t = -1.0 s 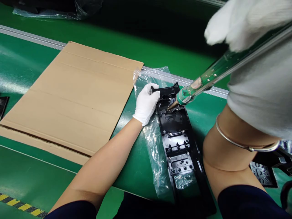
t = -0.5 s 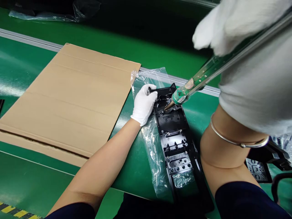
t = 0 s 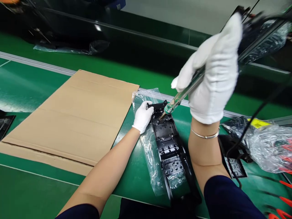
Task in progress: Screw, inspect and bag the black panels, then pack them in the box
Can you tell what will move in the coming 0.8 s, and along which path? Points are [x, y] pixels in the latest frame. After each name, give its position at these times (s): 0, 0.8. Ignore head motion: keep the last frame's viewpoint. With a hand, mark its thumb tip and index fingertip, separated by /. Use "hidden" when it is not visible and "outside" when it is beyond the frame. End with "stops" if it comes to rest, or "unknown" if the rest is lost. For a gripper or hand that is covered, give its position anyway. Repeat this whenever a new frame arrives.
long green and metal corded screwdriver: [200, 78] outside

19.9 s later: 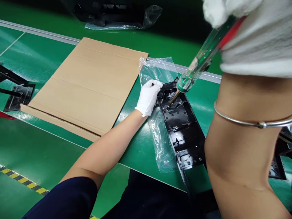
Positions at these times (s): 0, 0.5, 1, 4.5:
long black plastic panel: [184, 137] [184, 140] [180, 137] [221, 174]
left hand: [160, 88]/[160, 87] [159, 89]/[161, 87] [163, 90]/[163, 88] [139, 76]/[141, 84]

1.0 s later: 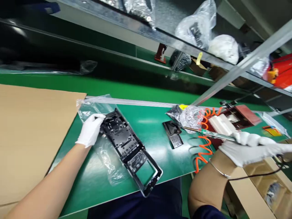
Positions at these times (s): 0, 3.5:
long black plastic panel: [129, 149] [134, 153]
left hand: [104, 119]/[104, 118] [71, 119]/[74, 123]

